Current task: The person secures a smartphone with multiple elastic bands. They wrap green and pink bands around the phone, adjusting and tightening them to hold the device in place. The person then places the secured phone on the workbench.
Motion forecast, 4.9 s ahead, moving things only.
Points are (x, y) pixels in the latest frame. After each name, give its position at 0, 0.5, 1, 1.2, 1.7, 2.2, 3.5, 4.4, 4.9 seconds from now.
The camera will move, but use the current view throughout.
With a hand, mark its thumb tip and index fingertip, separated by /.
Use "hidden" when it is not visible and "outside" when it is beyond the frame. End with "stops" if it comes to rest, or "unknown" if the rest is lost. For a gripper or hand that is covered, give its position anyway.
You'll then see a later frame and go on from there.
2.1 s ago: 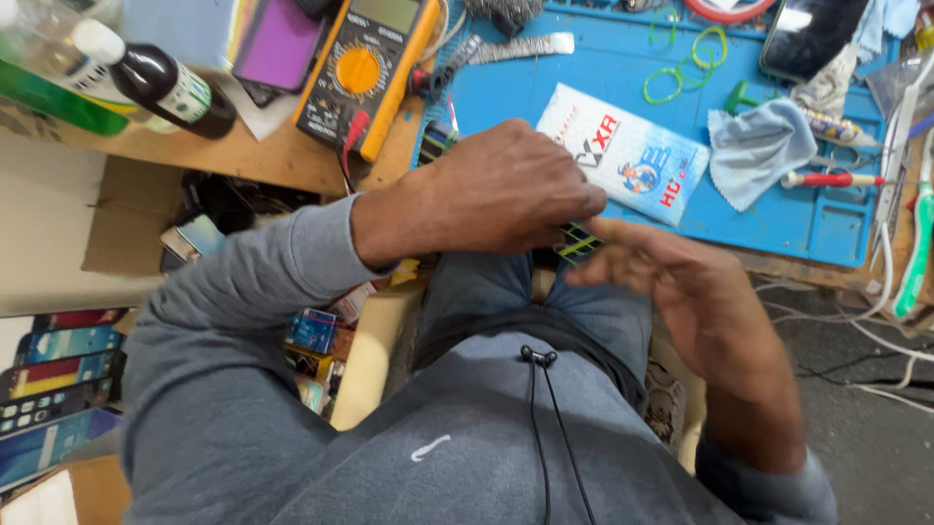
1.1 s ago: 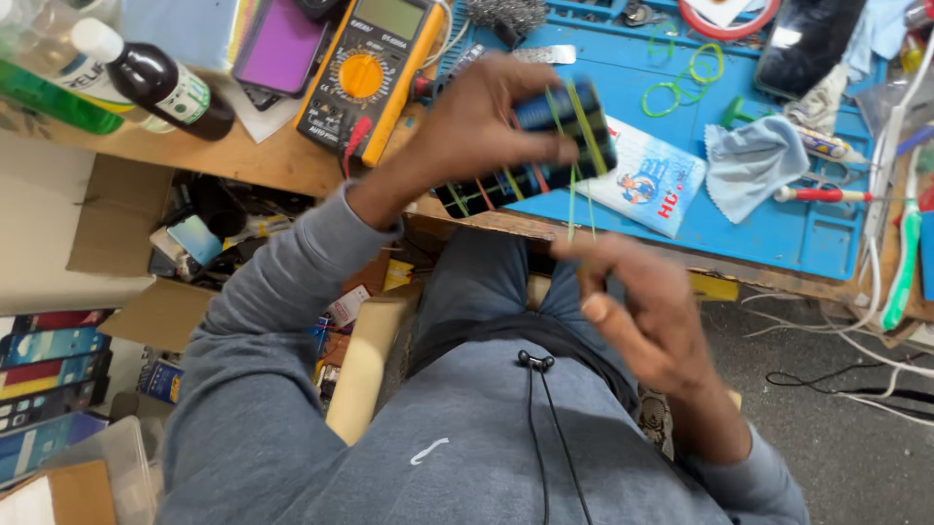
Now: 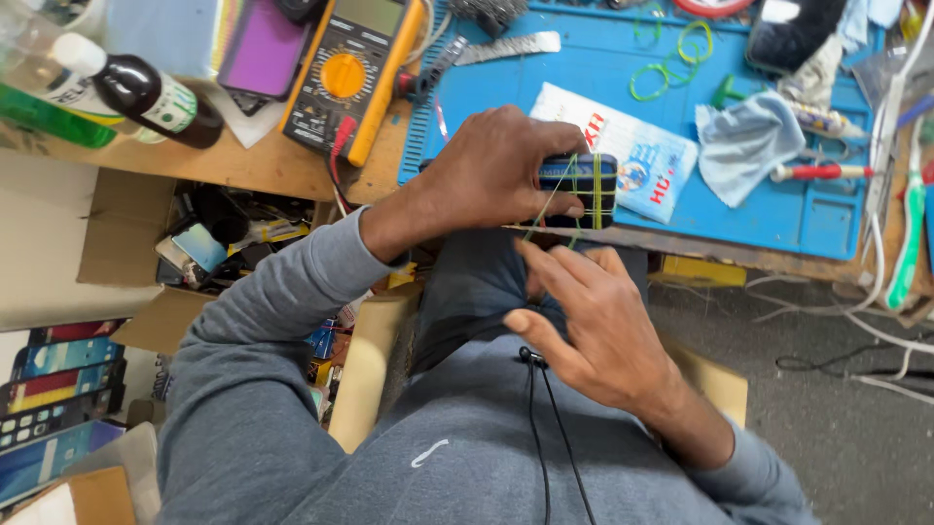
smartphone wrapped in elastic bands: (537, 191) (490, 151) (517, 159) (532, 186) (522, 207) (543, 217) (545, 231) (544, 217) (548, 216)
green elastic band: (556, 211) (567, 228) (612, 240) (595, 248) (573, 233) (589, 184) (578, 175) (573, 166) (572, 158)
left hand: (574, 211)/(573, 160) (526, 158)/(533, 115) (532, 171)/(516, 135) (551, 211)/(539, 162) (564, 232)/(568, 207) (574, 195)/(580, 172) (567, 197)/(574, 164) (563, 184)/(565, 140) (578, 186)/(572, 136)
right hand: (520, 314)/(529, 241) (572, 316)/(572, 291) (763, 317)/(690, 302) (790, 295)/(646, 238) (554, 299)/(556, 256) (605, 225)/(619, 224) (634, 189)/(621, 167) (620, 183)/(617, 158) (589, 169)/(596, 158)

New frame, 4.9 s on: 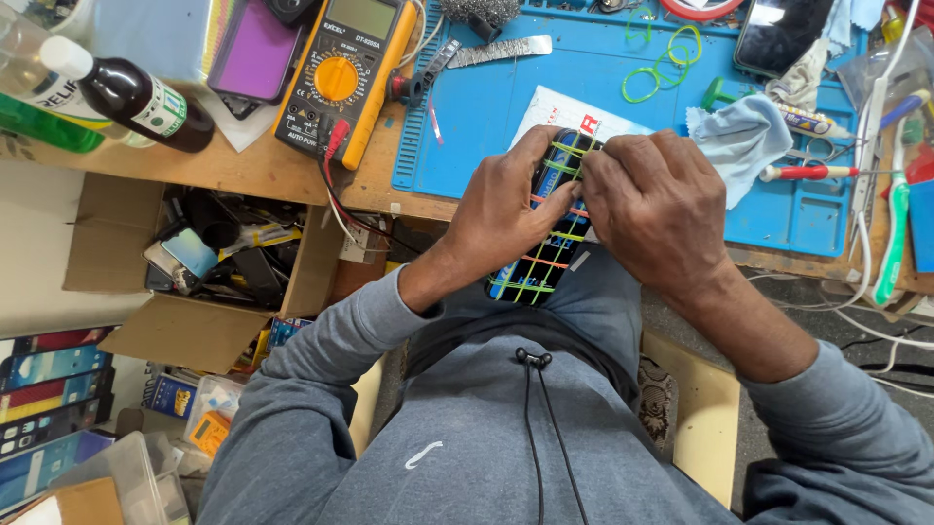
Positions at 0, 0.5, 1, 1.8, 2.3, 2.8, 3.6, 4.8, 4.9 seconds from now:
smartphone wrapped in elastic bands: (546, 219) (545, 217) (538, 206) (496, 200) (522, 204) (521, 212) (498, 232) (563, 223) (565, 222)
green elastic band: (569, 160) (582, 162) (574, 161) (639, 213) (672, 234) (602, 207) hidden (590, 153) (592, 153)
left hand: (576, 188)/(569, 138) (574, 197)/(567, 134) (565, 182)/(559, 142) (505, 166)/(512, 119) (518, 181)/(525, 127) (535, 221)/(577, 191) (553, 240)/(561, 227) (569, 167)/(587, 144) (569, 169)/(587, 146)
right hand: (587, 171)/(594, 160) (601, 169)/(611, 164) (598, 193)/(604, 185) (703, 276)/(718, 268) (894, 292)/(775, 281) (794, 206)/(596, 203) (595, 244)/(595, 179) (623, 185)/(653, 149) (624, 182)/(654, 143)

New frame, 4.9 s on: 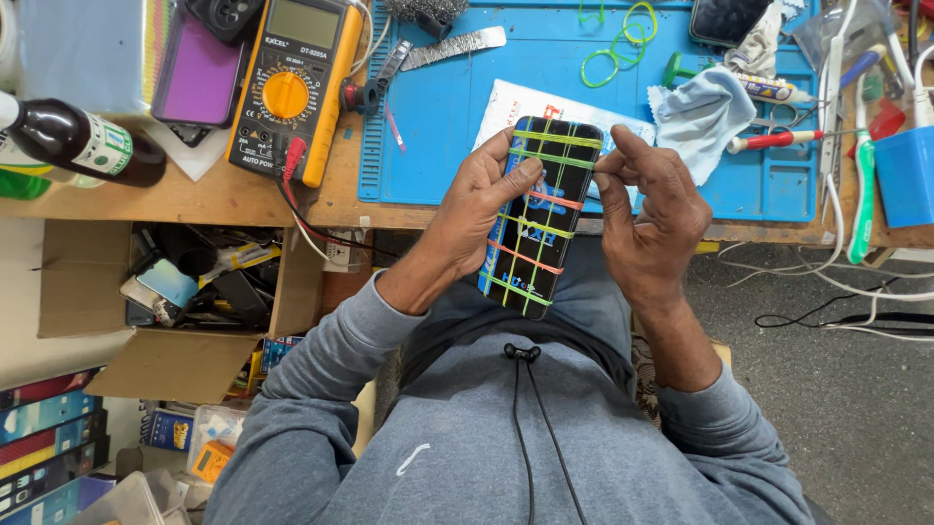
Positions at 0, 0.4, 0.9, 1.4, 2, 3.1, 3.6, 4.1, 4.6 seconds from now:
smartphone wrapped in elastic bands: (539, 216) (543, 172) (528, 148) (511, 147) (519, 146) outside hidden hidden hidden
green elastic band: (558, 143) (549, 102) (515, 71) (494, 72) (501, 69) hidden hidden hidden hidden
left hand: (536, 162)/(552, 136) (519, 127)/(520, 81) (496, 129)/(488, 82) (442, 116)/(545, 100) (457, 119)/(551, 93) (433, 194)/(451, 138) (510, 195)/(515, 140) (492, 178)/(503, 117) (444, 227)/(439, 178)
right hand: (593, 170)/(617, 128) (574, 194)/(594, 141) (566, 232)/(566, 188) (595, 218)/(612, 185) (589, 202)/(599, 167) outside unknown

